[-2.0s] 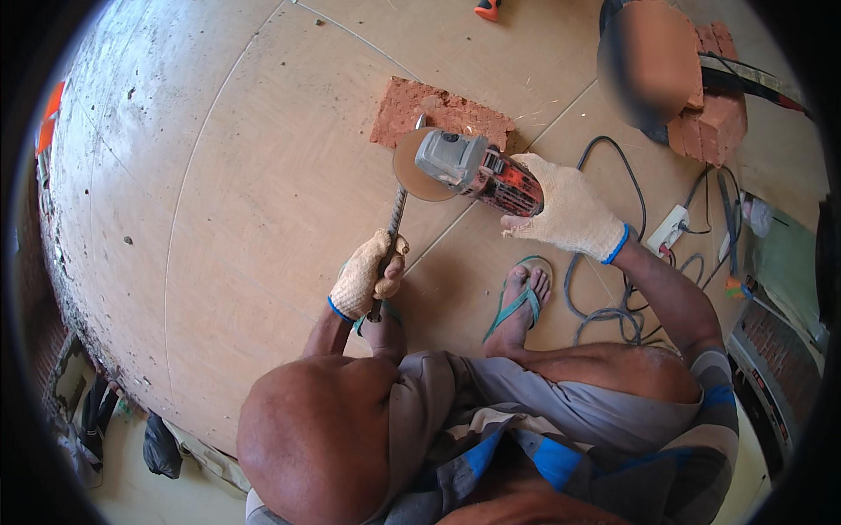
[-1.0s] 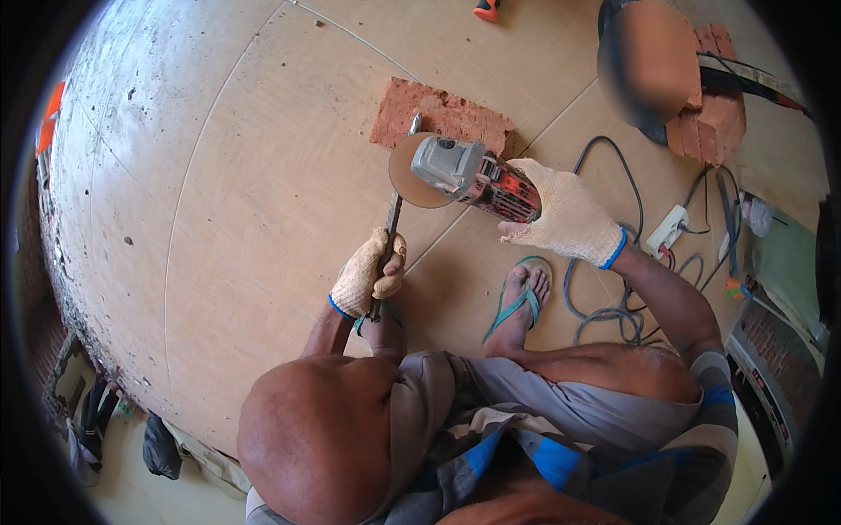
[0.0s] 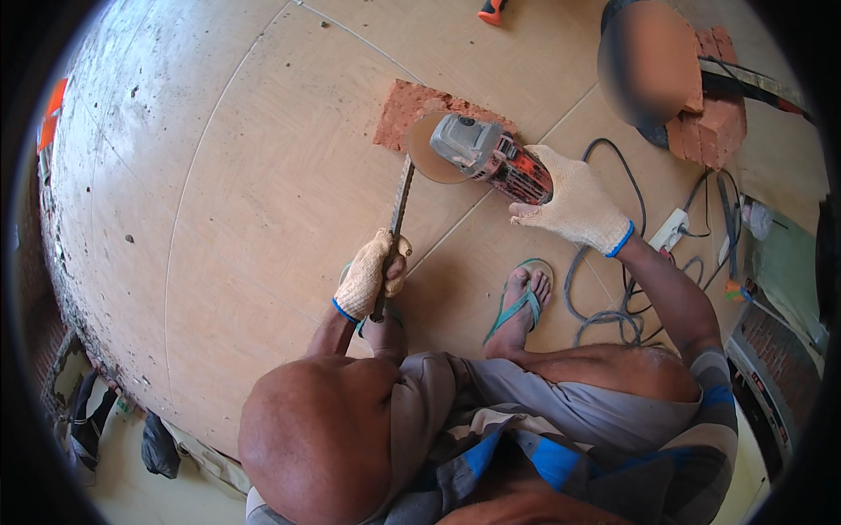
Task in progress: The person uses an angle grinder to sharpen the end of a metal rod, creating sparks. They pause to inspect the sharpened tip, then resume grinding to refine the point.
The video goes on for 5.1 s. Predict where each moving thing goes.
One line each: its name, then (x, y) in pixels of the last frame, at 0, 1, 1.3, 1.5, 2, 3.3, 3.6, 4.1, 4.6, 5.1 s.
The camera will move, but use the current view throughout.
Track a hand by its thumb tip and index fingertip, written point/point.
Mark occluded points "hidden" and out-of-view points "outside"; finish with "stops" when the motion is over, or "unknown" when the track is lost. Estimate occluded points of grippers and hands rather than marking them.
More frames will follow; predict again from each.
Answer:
red and gray angle grinder: (490, 155) (482, 163) (478, 175) (478, 176) (478, 176) (478, 176) (476, 174) (476, 177) (484, 174) (485, 157)
right hand: (512, 212)/(524, 159) (506, 219)/(517, 167) (506, 233)/(514, 179) (505, 233)/(512, 176) (505, 232)/(511, 179) (504, 232)/(511, 177) (504, 227)/(511, 174) (507, 230)/(509, 170) (509, 228)/(514, 168) (510, 211)/(516, 152)

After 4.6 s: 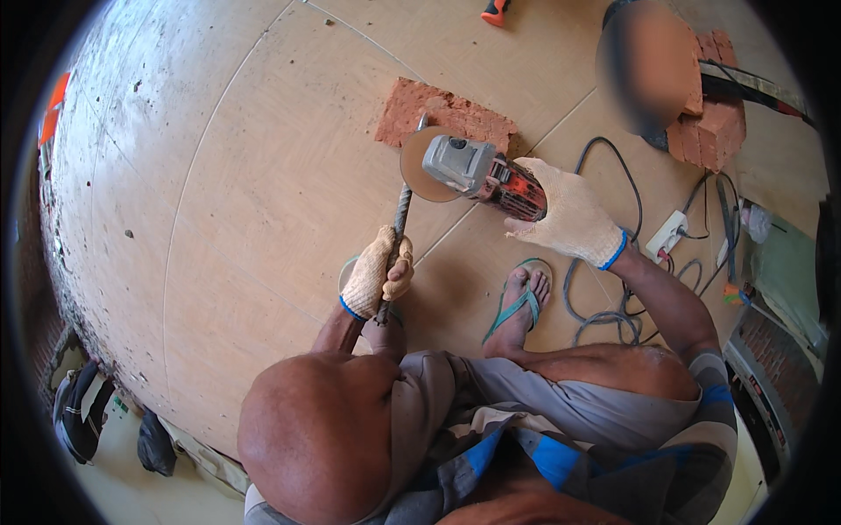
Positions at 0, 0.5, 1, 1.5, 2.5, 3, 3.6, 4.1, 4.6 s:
red and gray angle grinder: (485, 173) (486, 156) (488, 156) (484, 170) (483, 171) (493, 158) (486, 150) (478, 166) (479, 168)
right hand: (509, 228)/(515, 168) (511, 211)/(517, 152) (511, 210)/(521, 152) (510, 219)/(515, 160) (510, 219)/(513, 162) (513, 211)/(521, 153) (510, 203)/(520, 150) (507, 217)/(511, 159) (507, 218)/(509, 159)

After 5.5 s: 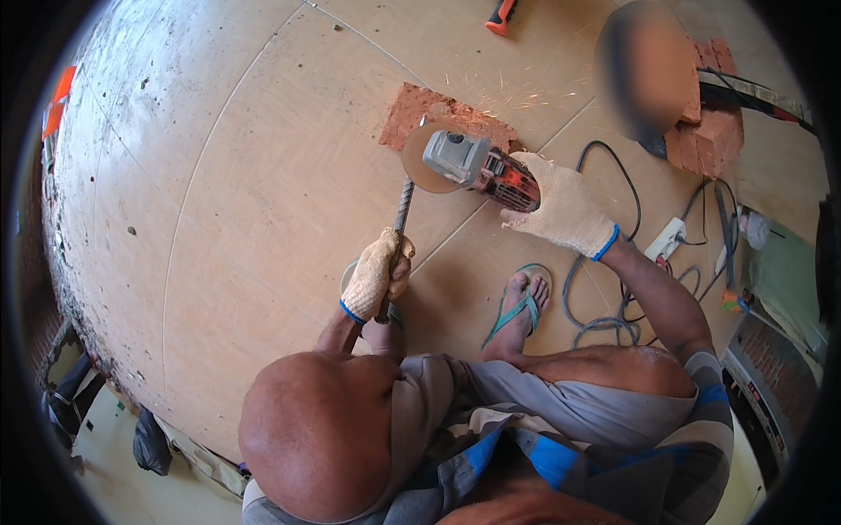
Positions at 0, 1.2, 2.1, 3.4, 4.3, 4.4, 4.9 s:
red and gray angle grinder: (481, 167) (478, 179) (475, 177) (500, 154) (472, 176) (472, 175) (470, 181)
right hand: (508, 214)/(515, 159) (507, 227)/(512, 166) (503, 224)/(506, 168) (516, 210)/(524, 153) (501, 222)/(505, 170) (501, 223)/(504, 169) (499, 229)/(503, 175)

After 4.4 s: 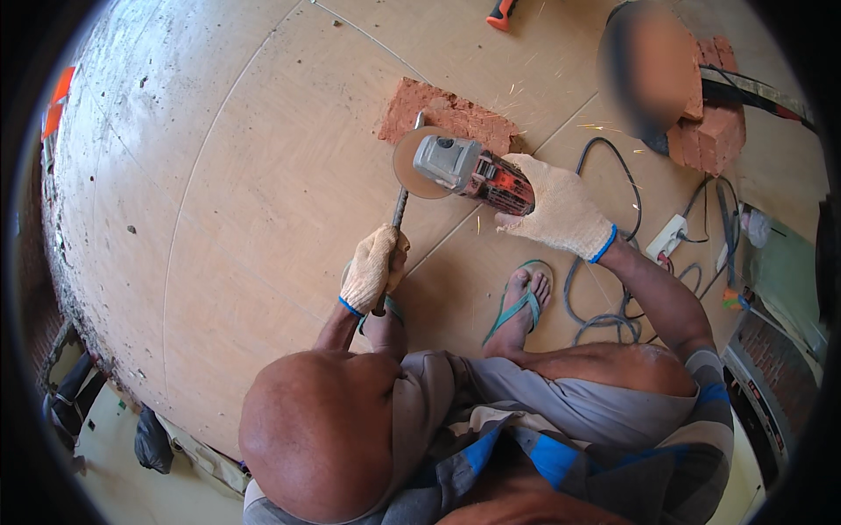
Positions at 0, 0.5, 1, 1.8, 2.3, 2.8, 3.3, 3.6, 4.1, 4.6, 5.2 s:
red and gray angle grinder: (473, 171) (471, 177) (473, 169) (480, 178) (489, 157) (488, 163) (535, 153) (575, 160) (536, 216) (503, 235) (497, 211)
pointed ribbed metal rod: (398, 214) (394, 216) (395, 214) (403, 222) (404, 217) (400, 217) (393, 215) (381, 224) (380, 236) (384, 242) (388, 225)
left hand: (390, 228)/(403, 249) (389, 236)/(401, 247) (394, 236)/(398, 248) (394, 240)/(408, 256) (394, 235)/(408, 252) (386, 228)/(403, 253) (380, 232)/(395, 255) (364, 252)/(383, 281) (365, 268)/(381, 283) (369, 275)/(383, 291) (379, 246)/(384, 260)
right hand: (502, 219)/(506, 165) (501, 225)/(505, 171) (503, 220)/(507, 168) (506, 228)/(512, 168) (511, 217)/(517, 160) (509, 217)/(518, 165) (543, 218)/(561, 169) (569, 234)/(597, 174) (547, 280)/(576, 203) (525, 293)/(543, 219) (515, 268)/(531, 202)

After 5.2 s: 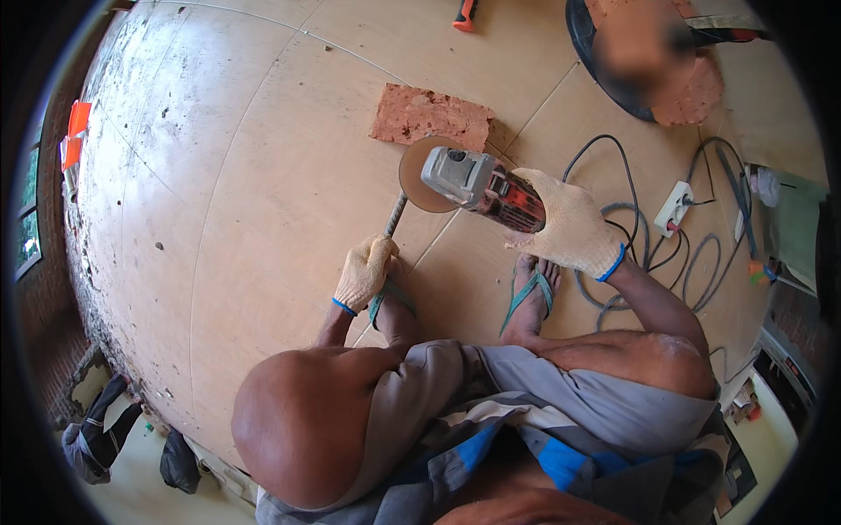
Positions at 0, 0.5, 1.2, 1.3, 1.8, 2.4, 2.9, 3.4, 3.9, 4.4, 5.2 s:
red and gray angle grinder: (484, 188) (473, 180) (474, 175) (474, 171) (478, 173) (507, 155) (578, 137) (578, 139) (580, 121) (596, 118) (603, 136)
pointed ribbed metal rod: (393, 223) (400, 219) (399, 217) (398, 217) (400, 216) (400, 215) (383, 187) stops
left hand: (385, 240)/(392, 256) (387, 237)/(398, 260) (387, 234)/(397, 255) (386, 235)/(396, 257) (388, 235)/(397, 256) (391, 229)/(400, 240) (364, 201)/(367, 203) (354, 206)/(349, 197) (587, 262)/(572, 225) (608, 259)/(592, 209) (602, 261)/(579, 197)
right hand: (509, 240)/(515, 175) (497, 226)/(506, 172) (499, 220)/(506, 169) (500, 218)/(507, 168) (499, 216)/(511, 163) (515, 213)/(530, 164) (560, 199)/(573, 159) (555, 200)/(564, 161) (566, 191)/(591, 145) (625, 177)/(603, 150) (611, 167)/(588, 144)

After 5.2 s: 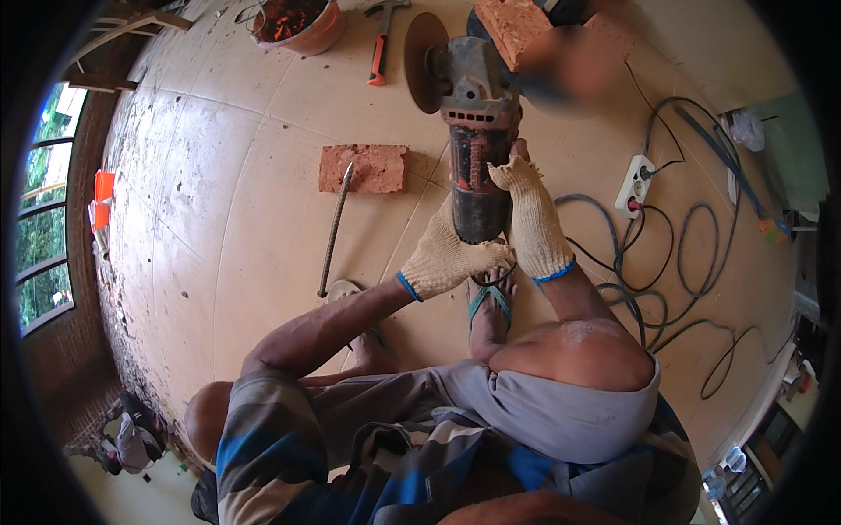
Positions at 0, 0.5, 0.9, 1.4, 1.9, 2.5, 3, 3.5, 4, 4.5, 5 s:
red and gray angle grinder: (480, 134) (493, 131) (482, 115) (458, 94) (436, 73) (427, 63) (427, 63) (427, 70) (427, 70) (423, 76) (423, 76)
left hand: (509, 251)/(485, 198) (522, 204)/(485, 178) (501, 185)/(468, 171) (501, 167)/(454, 144) (485, 124)/(431, 112) (472, 109)/(432, 100) (462, 98)/(435, 103) (470, 117)/(433, 114) (469, 120)/(431, 115) (413, 180)/(403, 166) (326, 249)/(314, 232)
right hand: (491, 159)/(477, 147) (472, 173)/(500, 153) (464, 167)/(485, 149) (462, 142)/(463, 132) (444, 113)/(450, 106) (437, 101)/(453, 98) (445, 101)/(462, 86) (556, 124)/(537, 101) (540, 158)/(521, 127) (536, 157)/(510, 155) (466, 211)/(463, 186)

